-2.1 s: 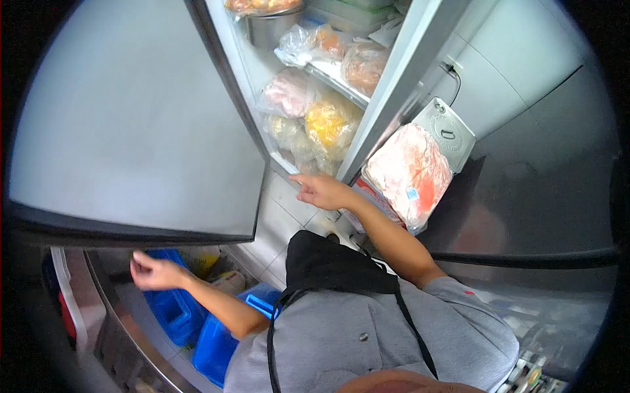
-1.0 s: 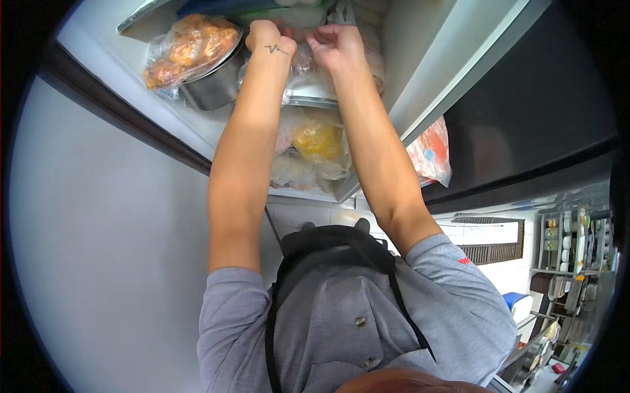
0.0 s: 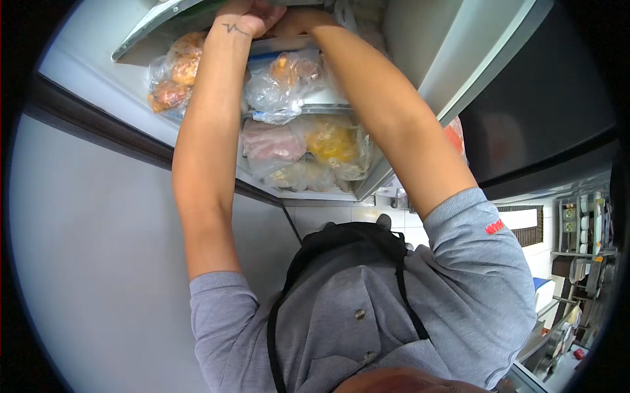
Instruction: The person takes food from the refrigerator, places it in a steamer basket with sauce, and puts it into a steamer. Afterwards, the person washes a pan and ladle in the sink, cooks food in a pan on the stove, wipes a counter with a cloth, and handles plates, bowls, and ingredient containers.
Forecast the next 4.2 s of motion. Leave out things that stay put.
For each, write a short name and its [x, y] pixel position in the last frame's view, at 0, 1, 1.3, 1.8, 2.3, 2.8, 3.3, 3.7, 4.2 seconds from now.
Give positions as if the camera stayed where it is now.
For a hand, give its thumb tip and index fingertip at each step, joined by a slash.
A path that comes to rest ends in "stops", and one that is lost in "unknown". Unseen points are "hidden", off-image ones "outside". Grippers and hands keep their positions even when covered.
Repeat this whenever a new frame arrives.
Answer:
refrigerator door: [113, 260] [113, 260] [113, 260] [113, 260] [213, 298] hidden hidden hidden hidden
green-lidded plastic container: [212, 10] [213, 6] [249, 5] [297, 26] hidden hidden hidden hidden hidden
bunch of golden fried rolls: hidden [288, 28] [292, 34] [377, 182] [538, 249] [567, 249] [560, 268] [555, 283] [594, 231]
single golden fried roll: hidden hidden hidden hidden hidden [569, 241] [562, 254] [568, 233] [580, 202]
left hand: outside [248, 0]/[260, 2] [246, 1]/[253, 0] [213, 106]/[187, 95] outside [570, 243]/[571, 235] [564, 253]/[560, 256] [570, 233]/[567, 236] [581, 200]/[579, 201]
right hand: [259, 35]/[275, 20] [292, 42]/[275, 20] [294, 54]/[273, 41] [382, 199]/[375, 186] [534, 258]/[537, 248] [566, 252]/[570, 239] [564, 260]/[563, 259] [559, 281]/[557, 282] [595, 227]/[594, 228]

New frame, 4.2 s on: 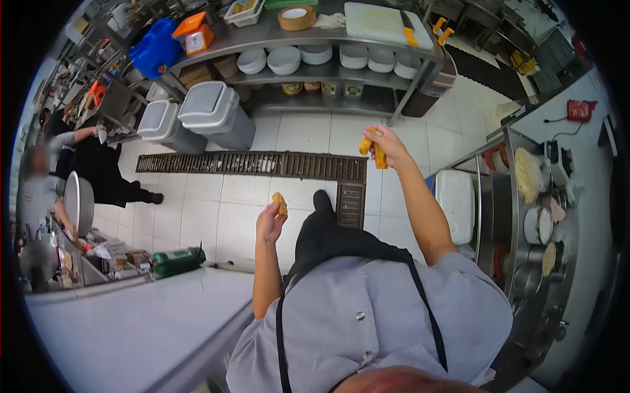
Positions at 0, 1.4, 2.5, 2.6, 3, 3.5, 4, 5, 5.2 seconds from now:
bunch of golden fried rolls: [373, 149] [296, 9] stops
single golden fried roll: [280, 204] hidden [287, 12] stops
steel sauce pot: hidden hidden outside outside outside [303, 1] [300, 2] outside outside
left hand: [274, 201]/[280, 200] [288, 15]/[286, 13] [253, 1]/outside outside outside outside outside [279, 11]/[279, 15] [282, 11]/[282, 15]
right hand: [364, 134]/[366, 136] [298, 5]/[300, 5] outside outside outside outside outside outside outside

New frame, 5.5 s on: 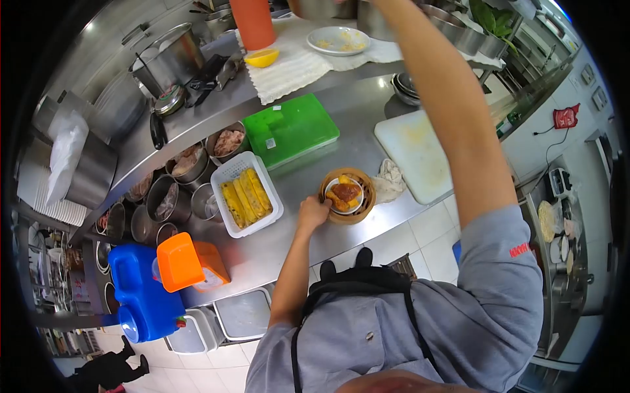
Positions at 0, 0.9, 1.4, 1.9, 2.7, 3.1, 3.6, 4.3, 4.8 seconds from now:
bunch of golden fried rolls: [348, 193] [459, 180] [518, 117] [497, 82] [467, 34] [460, 26] [450, 9] [434, 9] [430, 7]
single golden fried roll: [338, 201] [444, 188] [510, 118] [492, 83] [464, 33] [457, 26] [448, 10] [431, 9] [428, 7]
bamboo steamer basket with small dish: [380, 191] [471, 180] [521, 117] [498, 81] [467, 34] [460, 27] [450, 11] [434, 10] [431, 9]
steel steamer drawer: hidden hidden [414, 18] [414, 18] [414, 18] [414, 18] [419, 17] [436, 14] [436, 14]

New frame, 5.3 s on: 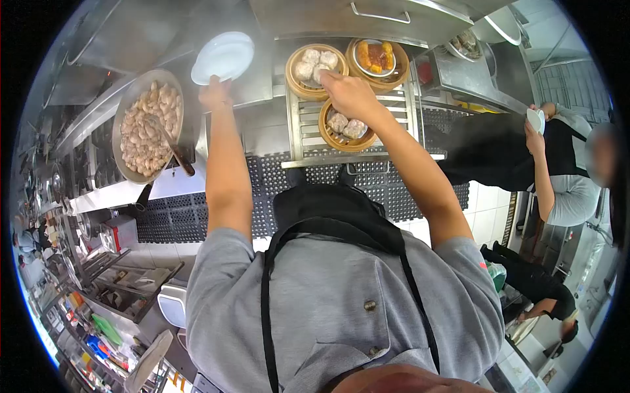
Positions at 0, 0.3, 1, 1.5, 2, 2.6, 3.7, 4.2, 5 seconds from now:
steel steamer drawer: [354, 120] [354, 120] [354, 120] [354, 120] [354, 120] [354, 120] [354, 120] [344, 118] [367, 82]
white plate: [222, 60] [226, 77] [233, 139] [254, 130] [250, 141] [251, 158] [252, 167] [233, 160] [199, 277]
bamboo basket of dumplings: [316, 71] [316, 71] [309, 78] [243, 127] [234, 138] [236, 154] [250, 165] [224, 161] [200, 280]
bamboo basket of dumplings: [348, 124] [348, 124] [348, 124] [348, 124] [348, 124] [365, 107] [227, 155] [203, 160] [186, 298]
left hand: [215, 76]/[214, 75] [216, 94]/[213, 95] [208, 158]/[201, 153] [217, 145]/[213, 138] [210, 162]/[208, 147] [212, 182]/[210, 173] [207, 175]/[203, 167] [184, 192]/[185, 177] [211, 314]/[202, 307]
right hand: [330, 87]/[326, 81] [343, 90]/[338, 83] [306, 105]/[310, 100] [287, 157]/[279, 150] [368, 123]/[350, 117] [389, 103]/[396, 109] [251, 131]/[266, 129] [334, 184]/[333, 171] [362, 110]/[362, 110]

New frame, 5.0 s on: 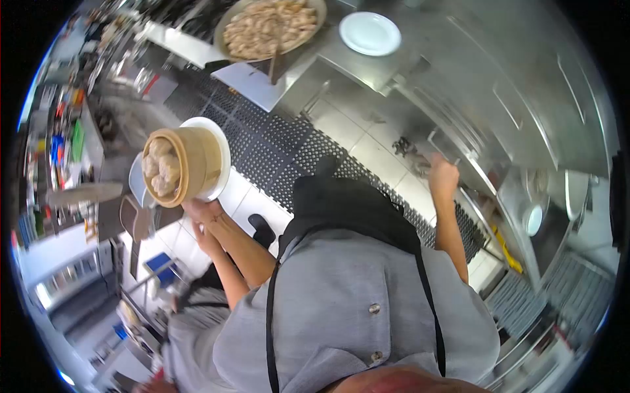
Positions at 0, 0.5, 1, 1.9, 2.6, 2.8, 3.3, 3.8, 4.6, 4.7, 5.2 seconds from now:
steel steamer drawer: [453, 145] [457, 114] [466, 113] [440, 106] stops
white plate: [202, 159] [192, 187] [142, 219] hidden hidden hidden hidden hidden hidden hidden hidden
bamboo basket of dumplings: [200, 163] [188, 188] [142, 223] hidden hidden hidden hidden hidden hidden hidden hidden
bamboo basket of dumplings: [171, 167] [164, 199] [126, 225] hidden hidden hidden hidden hidden hidden hidden hidden
black-handled frying pan: hidden hidden hidden hidden [136, 5] [136, 5] [133, 1] [123, 14] [454, 281] [487, 315] [545, 329]
steel ladle with wooden handle: hidden hidden hidden hidden [141, 5] [141, 5] [143, 2] [135, 24] [398, 212] [453, 259] [529, 315]
left hand: [180, 197]/[177, 185] [178, 216]/[179, 202] [158, 234]/[154, 222] [209, 196]/[203, 193] [140, 88]/[143, 91] [132, 38]/[134, 41] [144, 20]/[142, 23] [124, 44]/[123, 46] [333, 182]/[339, 172] [400, 230]/[403, 219] [510, 298]/[510, 297]
right hand: [435, 159]/[434, 160] [455, 121]/[456, 123] [454, 119]/[454, 121] [284, 143]/[288, 137] [145, 52]/[150, 46] [154, 39]/[161, 33] [145, 55]/[153, 49] [142, 133]/[150, 130] [297, 323]/[304, 323] [310, 327]/[315, 326] [482, 356]/[485, 354]

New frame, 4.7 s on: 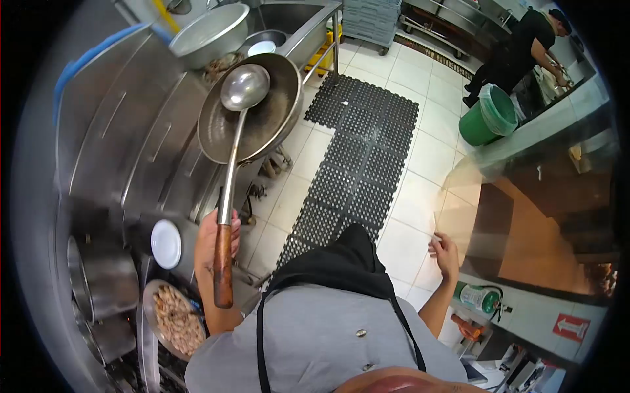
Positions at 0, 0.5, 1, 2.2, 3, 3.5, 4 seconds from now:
black-handled frying pan: [250, 108] outside outside outside outside stops
steel ladle with wooden handle: [231, 172] [315, 14] outside outside outside outside outside
curved steel faucet: hidden outside outside [244, 4] stops
left hand: [235, 223]/[233, 220] [312, 46]/[313, 44] [307, 16]/[306, 19] outside/[324, 2] [307, 8]/[306, 11] [299, 11]/[299, 11] [301, 12]/[299, 14]
right hand: [433, 240]/[433, 233] [405, 27]/[402, 24] outside [242, 19]/[241, 20] [284, 3]/[284, 3] [305, 0]/[303, 4] outside

